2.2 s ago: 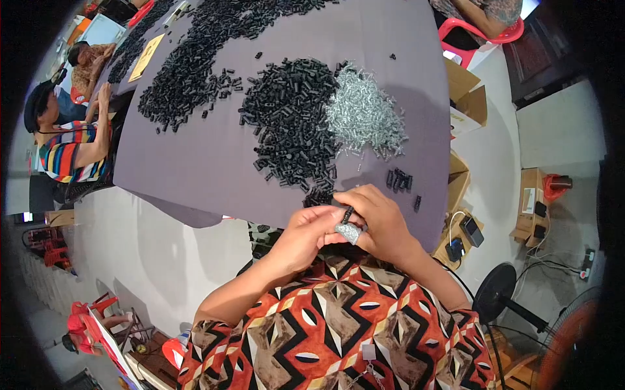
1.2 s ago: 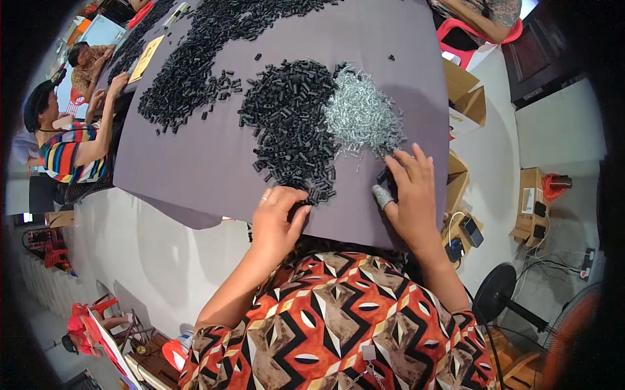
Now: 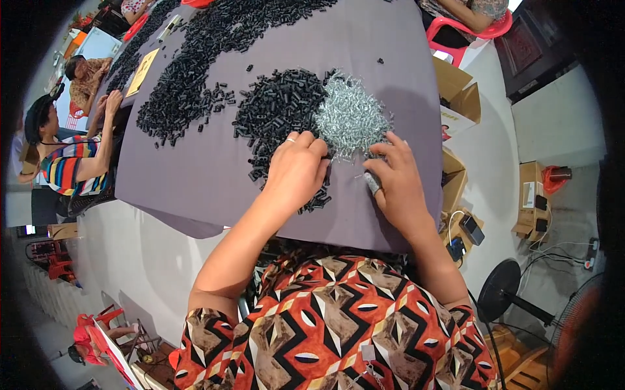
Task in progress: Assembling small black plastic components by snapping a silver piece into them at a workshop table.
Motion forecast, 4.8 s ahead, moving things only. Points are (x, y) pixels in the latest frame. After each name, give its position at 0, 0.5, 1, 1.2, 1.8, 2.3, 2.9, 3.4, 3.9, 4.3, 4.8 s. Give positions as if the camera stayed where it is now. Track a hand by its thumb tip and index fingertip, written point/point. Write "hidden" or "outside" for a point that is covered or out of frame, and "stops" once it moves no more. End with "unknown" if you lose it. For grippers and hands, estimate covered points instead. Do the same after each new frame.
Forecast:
black plastic housing: hidden (317, 196) (325, 218) (319, 218) (303, 219) (321, 213) (320, 214) (327, 212) (333, 212) (334, 214) (335, 217)
black plastic insert: hidden hidden hidden hidden hidden (330, 214) (328, 212) (335, 208) (341, 208) (342, 210) hidden
left hand: (322, 161)/(319, 153) (312, 200)/(317, 191) (325, 225)/(327, 215) (325, 250)/(332, 244) (294, 215)/(308, 217) (312, 207)/(325, 216) (312, 207)/(325, 217) (318, 206)/(331, 218) (327, 215)/(337, 215) (327, 219)/(336, 215) (331, 219)/(338, 219)
right hand: (379, 180)/(372, 169) (365, 194)/(360, 185) (346, 222)/(340, 215) (343, 243)/(344, 227) (345, 206)/(334, 195) (338, 222)/(333, 212) (341, 216)/(328, 207) (338, 217)/(332, 209) (342, 218)/(336, 207) (345, 218)/(340, 210) (353, 222)/(339, 211)

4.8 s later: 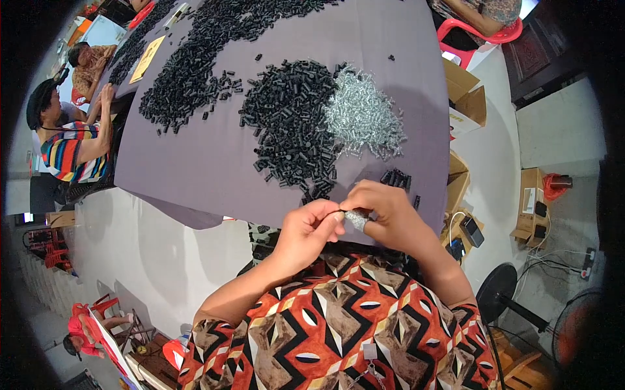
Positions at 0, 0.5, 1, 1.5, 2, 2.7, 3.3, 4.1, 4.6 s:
black plastic housing: (341, 212) (348, 202) (348, 211) (368, 195) hidden hidden hidden hidden hidden
black plastic housing: hidden hidden hidden hidden hidden hidden (324, 185) (338, 233) (318, 218)
left hand: (336, 213)/(344, 213) (340, 204)/(349, 200) (342, 216)/(354, 214) (336, 204)/(336, 191) (328, 186)/(330, 172) (309, 146)/(311, 138) (318, 185)/(318, 177) (332, 237)/(338, 227) (316, 223)/(317, 214)
right hand: (359, 217)/(345, 205) (348, 222)/(343, 186) (342, 225)/(342, 198) (372, 205)/(368, 178) (368, 179)/(358, 159) (362, 175)/(360, 168) (349, 198)/(342, 183) (344, 239)/(339, 222) (344, 207)/(335, 192)

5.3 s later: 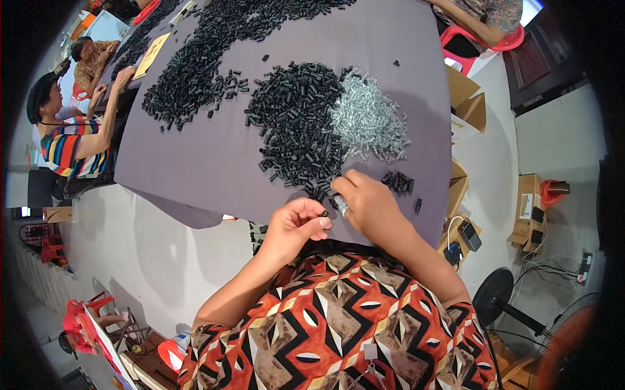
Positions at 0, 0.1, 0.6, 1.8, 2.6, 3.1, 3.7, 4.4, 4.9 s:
black plastic housing: (324, 214) (321, 213) (319, 212) (341, 209) (344, 200) (341, 209) (346, 211) (351, 212) (351, 213)
left hand: (324, 220)/(324, 215) (320, 219)/(322, 213) (317, 216)/(321, 209) (335, 213)/(341, 210) (335, 206)/(340, 198) (341, 216)/(342, 207) (343, 218)/(353, 218) (338, 209)/(350, 207) (343, 215)/(355, 215)
right hand: (347, 206)/(339, 190) (344, 206)/(334, 190) (339, 219)/(336, 212) (358, 217)/(346, 206) (349, 220)/(344, 183) (349, 213)/(356, 209) (359, 224)/(365, 216) (343, 228)/(344, 193) (342, 230)/(345, 193)

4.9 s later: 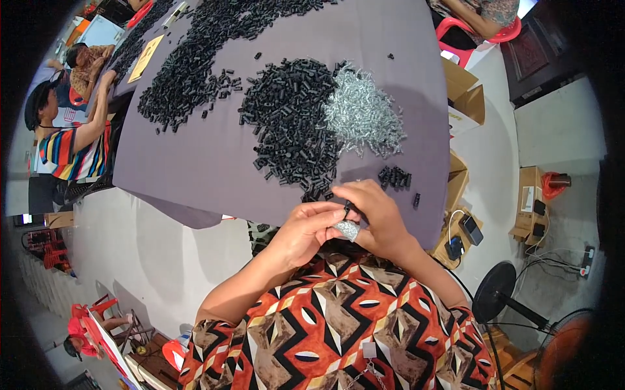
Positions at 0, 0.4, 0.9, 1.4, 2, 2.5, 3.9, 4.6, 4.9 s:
black plastic housing: (347, 210) (364, 194) (382, 177) hidden hidden hidden hidden hidden hidden
left hand: (338, 212)/(351, 211) (338, 213)/(350, 213) (306, 201)/(302, 189) (314, 205)/(312, 191) (285, 192)/(283, 181) (274, 185)/(269, 175) (301, 195)/(298, 189) (290, 197)/(286, 191) (292, 188)/(287, 182)
right hand: (338, 227)/(339, 190) (341, 228)/(344, 203) (384, 194)/(384, 163) (368, 190)/(360, 168) (370, 198)/(355, 180) (366, 204)/(346, 187) (365, 173)/(360, 168) (349, 202)/(340, 191) (354, 206)/(344, 195)

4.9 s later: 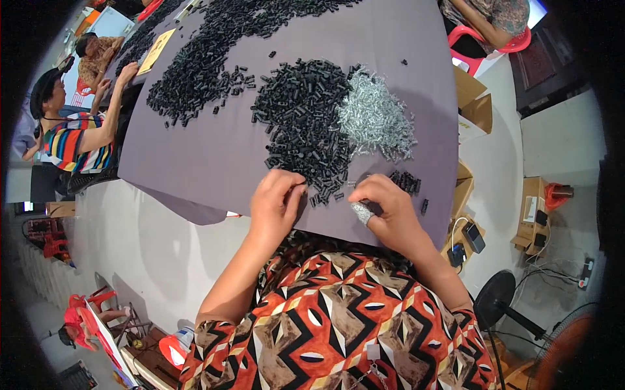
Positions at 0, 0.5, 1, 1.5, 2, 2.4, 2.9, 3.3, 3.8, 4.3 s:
black plastic housing: hidden hidden hidden hidden hidden hidden (345, 199) (344, 216) (336, 216) (327, 216)
left hand: (303, 188)/(299, 182) (312, 176)/(308, 168) (306, 176)/(303, 168) (315, 172)/(319, 161) (313, 170)/(318, 159) (315, 170)/(321, 160) (337, 204)/(344, 190) (339, 222)/(346, 213) (334, 228)/(343, 224) (324, 221)/(332, 214)
right hand: (364, 210)/(355, 198) (364, 213)/(355, 201) (363, 210)/(355, 198) (362, 211)/(355, 200) (364, 209)/(355, 198) (364, 211)/(356, 198) (361, 207)/(360, 195) (361, 223)/(354, 212) (348, 235)/(337, 221) (352, 211)/(342, 198)

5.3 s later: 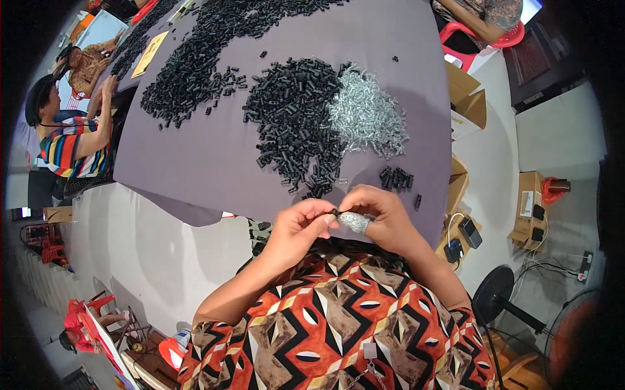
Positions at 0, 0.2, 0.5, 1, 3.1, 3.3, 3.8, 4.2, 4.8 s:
black plastic housing: (333, 212) (331, 212) (333, 211) (337, 220) (346, 209) (348, 213) (345, 216) (352, 216) hidden
left hand: (328, 216)/(335, 209) (328, 217)/(335, 210) (329, 215)/(336, 210) (328, 220)/(335, 221) (337, 212)/(343, 209) (338, 217)/(342, 212) (339, 219)/(352, 222) (335, 214)/(342, 211) (331, 183)/(332, 174)
right hand: (344, 221)/(342, 211) (343, 220)/(340, 210) (344, 218)/(341, 208) (352, 222)/(343, 215) (348, 225)/(346, 194) (347, 226)/(340, 197) (336, 233)/(337, 204) (352, 219)/(350, 195) (370, 189)/(365, 171)

